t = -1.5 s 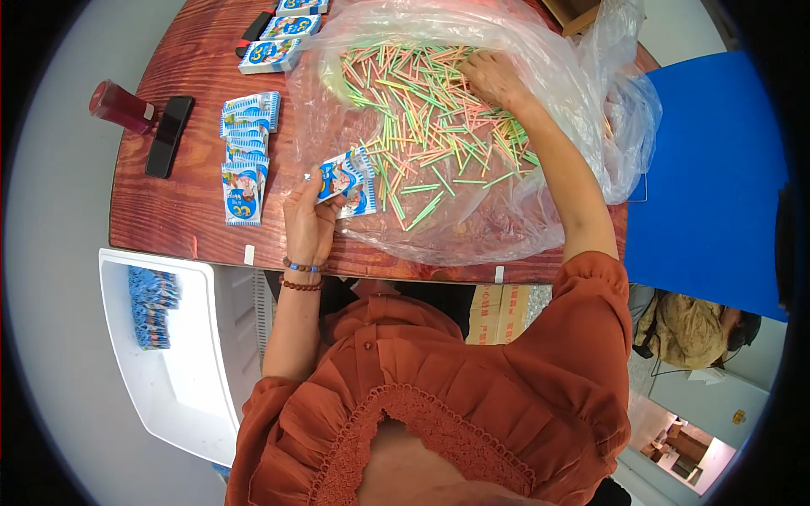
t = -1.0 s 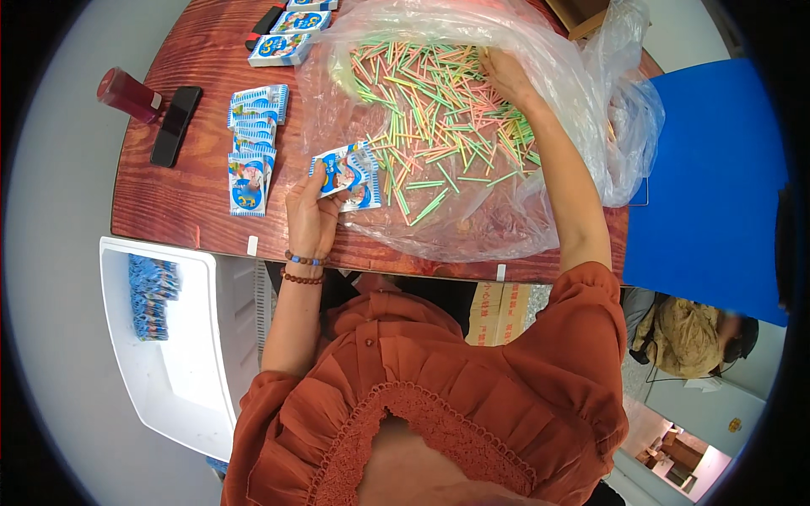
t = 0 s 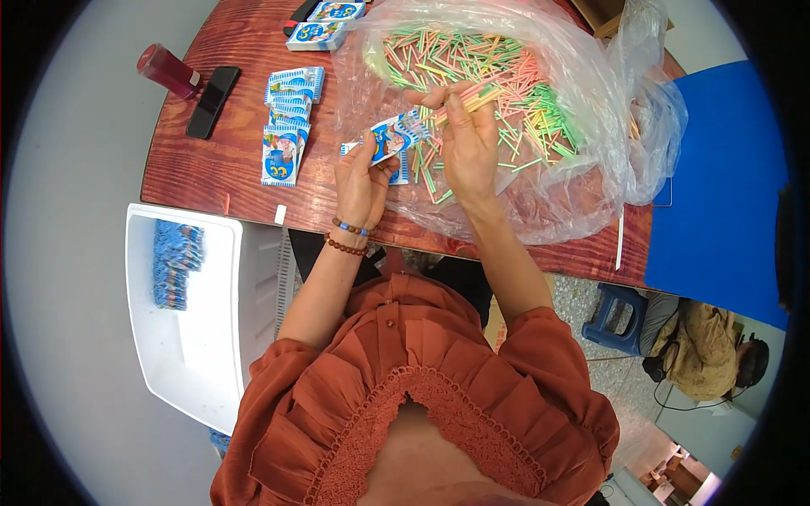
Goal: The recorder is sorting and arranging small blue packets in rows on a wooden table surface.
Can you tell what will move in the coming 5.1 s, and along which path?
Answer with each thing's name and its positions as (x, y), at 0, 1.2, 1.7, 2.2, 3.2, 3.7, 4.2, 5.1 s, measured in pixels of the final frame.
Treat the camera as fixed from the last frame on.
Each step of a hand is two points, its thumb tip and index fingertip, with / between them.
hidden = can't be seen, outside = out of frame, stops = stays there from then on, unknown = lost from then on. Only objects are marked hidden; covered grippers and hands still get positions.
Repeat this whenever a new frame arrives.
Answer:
blue and white candy packet: (390, 137) (377, 139) (373, 139) (375, 138) (373, 128) (361, 112) (290, 151) (278, 166)
blue and white candy packet: (397, 168) (397, 168) (397, 168) (397, 168) (397, 168) (397, 168) (397, 168) (369, 148)
few thin candy sticks: hidden hidden (485, 97) (423, 107) (403, 102) hidden hidden hidden
left hand: (367, 134)/(383, 137) (354, 140)/(374, 141) (351, 140)/(369, 139) (350, 141)/(367, 137) (347, 136)/(364, 123) (337, 115)/(353, 97) (272, 162)/(274, 150) (326, 162)/(314, 147)
right hand: (455, 98)/(445, 87) (477, 108)/(482, 110) (485, 92)/(486, 91) (435, 93)/(436, 87) (420, 97)/(419, 91) (390, 111)/(381, 101) (308, 134)/(305, 139) (393, 144)/(399, 138)

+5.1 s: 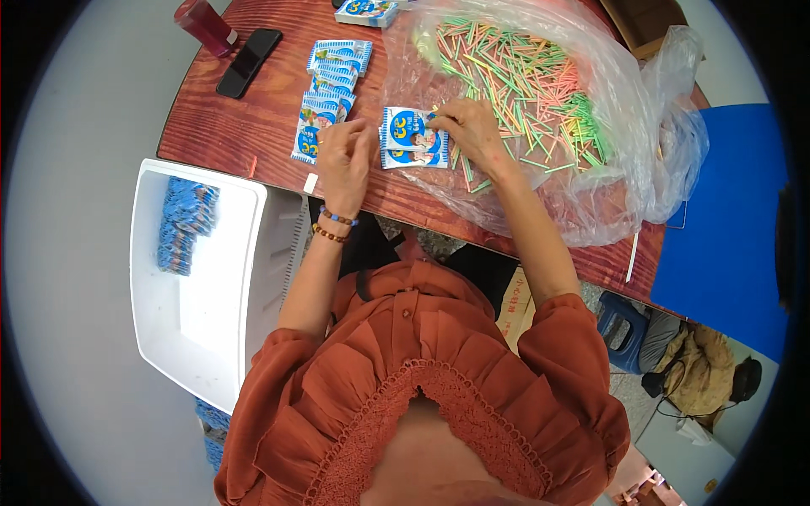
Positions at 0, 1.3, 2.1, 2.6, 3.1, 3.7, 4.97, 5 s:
blue and white candy packet: (413, 128) (431, 131) (435, 132) (423, 126) (423, 123) stops
bunch of pastel candy sticks: hidden hidden hidden hidden (533, 67) (517, 83) (482, 108) (482, 108)
left hand: (366, 136)/(356, 120) (414, 120)/(416, 121) (419, 120)/(428, 124) (399, 119)/(412, 124) (399, 116)/(413, 124) (402, 119)/(415, 124) (405, 113)/(421, 114) (406, 112)/(422, 114)
right hand: (433, 128)/(439, 124) (445, 126)/(443, 130) (466, 155)/(460, 138) (520, 85)/(529, 69) (526, 73)/(529, 77) (511, 82)/(509, 83) (476, 106)/(462, 90) (477, 104)/(464, 86)

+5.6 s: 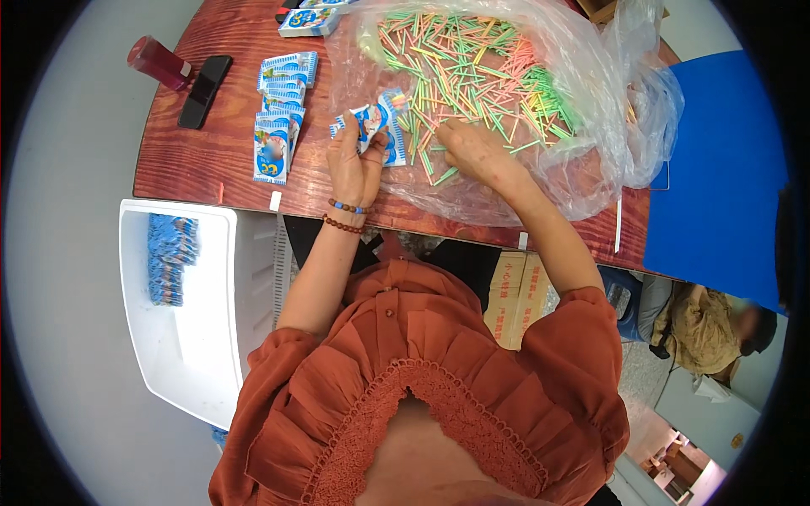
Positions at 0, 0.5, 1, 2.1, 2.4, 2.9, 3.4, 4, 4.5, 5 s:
blue and white candy packet: (368, 120) (375, 124) (360, 106) (280, 148) (276, 152) stops
blue and white candy packet: (391, 149) (391, 149) (391, 149) (391, 149) (364, 138) (362, 129) (381, 134) (386, 131) (384, 140) (378, 135)
left hand: (346, 117)/(363, 118) (348, 119)/(365, 118) (337, 119)/(348, 106) (292, 173)/(264, 158) (290, 170)/(253, 161) (341, 133)/(321, 117) (363, 126)/(367, 123) (357, 123)/(373, 128) (368, 135)/(383, 145) (349, 131)/(367, 136)
right hand: (450, 147)/(449, 139) (435, 93)/(428, 86) (386, 104)/(390, 86) (297, 124)/(307, 119) (384, 128)/(388, 109) (390, 121)/(386, 120) (400, 130)/(398, 128) (424, 142)/(421, 121) (429, 158)/(417, 145) (520, 77)/(507, 60)

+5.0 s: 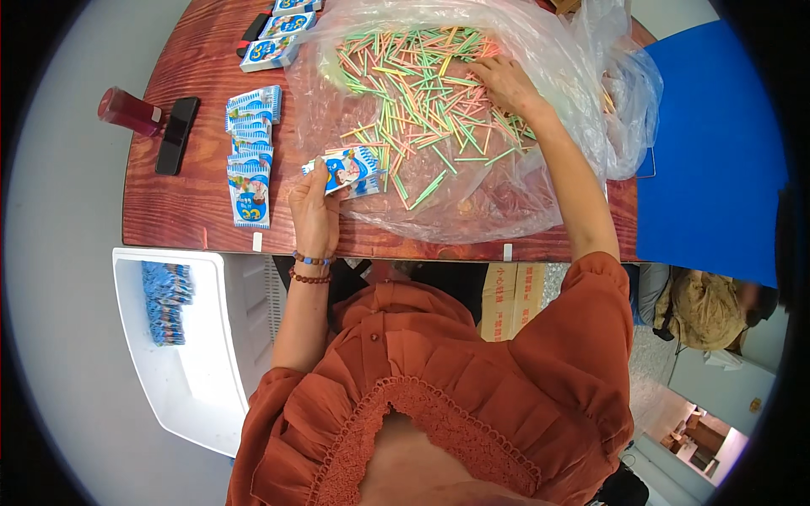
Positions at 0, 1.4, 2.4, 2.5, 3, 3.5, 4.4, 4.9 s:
blue and white candy packet: (344, 168) (350, 155) (350, 156) (349, 156) (354, 155) (359, 139) (344, 128) (346, 135)
bunch of pink and green candy sticks: hidden (453, 77) (417, 117) (413, 120) (405, 115) (383, 125) hidden hidden
left hand: (318, 165)/(336, 168) (326, 154)/(342, 153) (325, 151)/(344, 151) (325, 152)/(345, 150) (329, 153)/(345, 149) (333, 142)/(353, 137) (319, 136)/(334, 129) (322, 142)/(339, 137)
right hand: (489, 81)/(474, 65) (455, 68)/(440, 70) (404, 114)/(395, 106) (400, 117)/(390, 109) (401, 111)/(385, 94) (399, 104)/(377, 86) (399, 137)/(410, 136) (425, 114)/(430, 120)

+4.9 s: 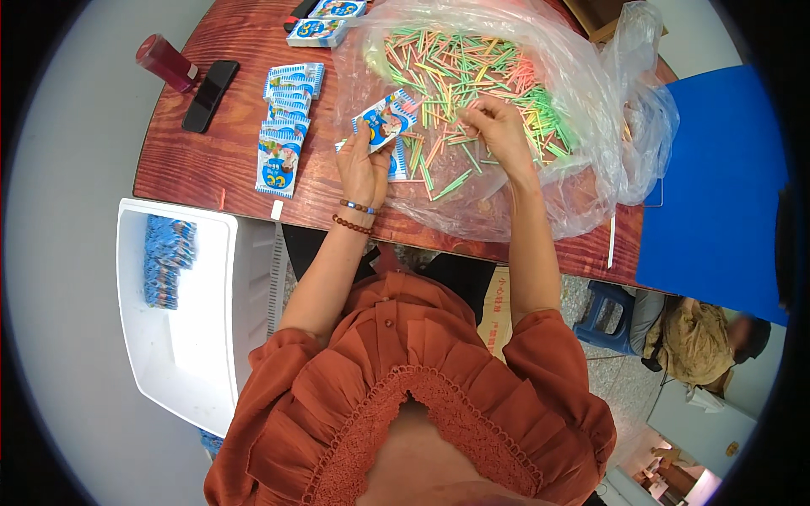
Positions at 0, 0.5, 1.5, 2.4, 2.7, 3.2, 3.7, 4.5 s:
blue and white candy packet: (386, 119) (374, 118) (281, 170) stops
blue and white candy packet: (394, 159) (394, 159) (394, 159) (377, 157) (380, 155) (375, 137) (390, 150) (397, 144)
thin pastel candy stick: (466, 114) (407, 88) hidden hidden hidden hidden hidden hidden
left hand: (360, 123)/(377, 121) (350, 123)/(366, 114) (279, 187)/(253, 174) (351, 162)/(335, 139) (362, 150)/(352, 135) (355, 131)/(356, 128) (373, 137)/(375, 136) (373, 134)/(385, 142)
right hand: (462, 113)/(465, 120) (414, 104)/(414, 91) (296, 152)/(303, 150) (396, 134)/(398, 133) (393, 136)/(395, 138) (396, 130)/(390, 130) (407, 143)/(405, 144) (438, 149)/(437, 132)

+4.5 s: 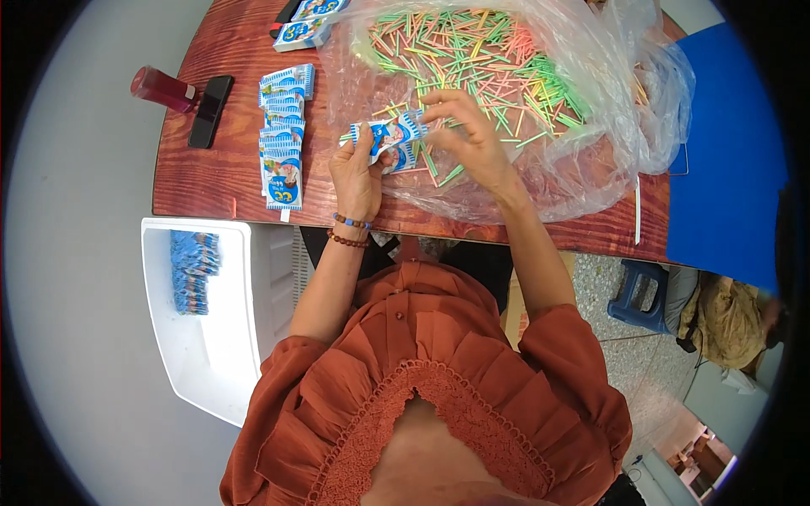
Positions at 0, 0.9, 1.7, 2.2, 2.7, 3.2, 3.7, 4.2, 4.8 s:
blue and white candy packet: (386, 135) (383, 141) (379, 140) (382, 131) (388, 125) (388, 124) (394, 110) (383, 89) (296, 166)
bunch of green candy sticks: hidden (545, 76) (548, 78) (540, 58) (461, 72) (439, 91) hidden hidden hidden
left hand: (364, 128)/(378, 134) (365, 134)/(376, 138) (360, 137)/(371, 138) (362, 130)/(376, 132) (358, 125)/(375, 127) (363, 124)/(379, 123) (364, 114)/(379, 106) (353, 102)/(371, 89) (269, 193)/(252, 183)
right hand: (430, 134)/(427, 117) (559, 98)/(550, 81) (557, 92)/(554, 84) (536, 62)/(533, 56) (468, 57)/(456, 52) (441, 83)/(426, 76) (418, 80)/(404, 65) (450, 28)/(418, 18) (293, 155)/(291, 155)

